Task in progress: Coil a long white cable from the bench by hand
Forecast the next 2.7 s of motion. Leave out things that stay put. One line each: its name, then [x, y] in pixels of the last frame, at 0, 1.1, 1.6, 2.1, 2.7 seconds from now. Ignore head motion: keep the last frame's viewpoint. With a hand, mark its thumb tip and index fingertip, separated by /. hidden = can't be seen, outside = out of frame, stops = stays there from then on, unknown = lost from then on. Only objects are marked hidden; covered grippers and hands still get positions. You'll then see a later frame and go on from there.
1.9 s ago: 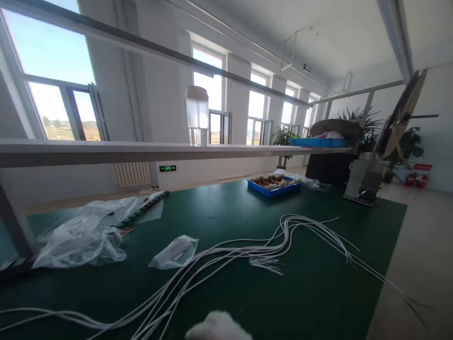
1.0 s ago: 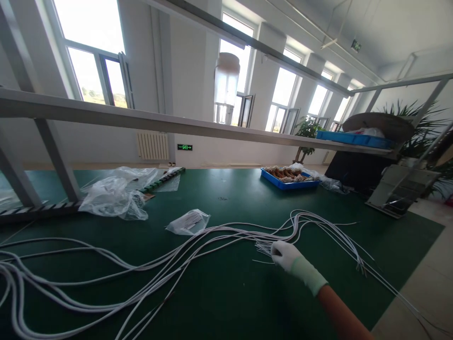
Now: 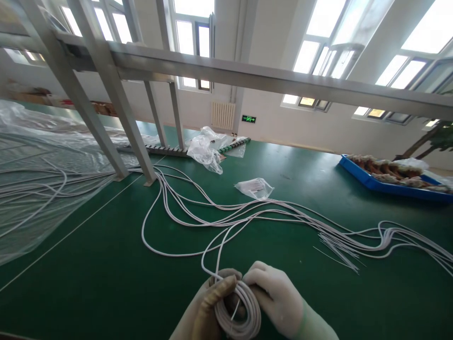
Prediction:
coiled white cable: hidden [239, 306] [234, 307] [233, 314] [232, 296]
white twist tie: [236, 306] [248, 269] [243, 272] [240, 289] [247, 290]
right hand: [245, 287]/[241, 293] [249, 277]/[238, 268] [270, 245]/[256, 246] [242, 297]/[241, 292] [248, 298]/[254, 306]

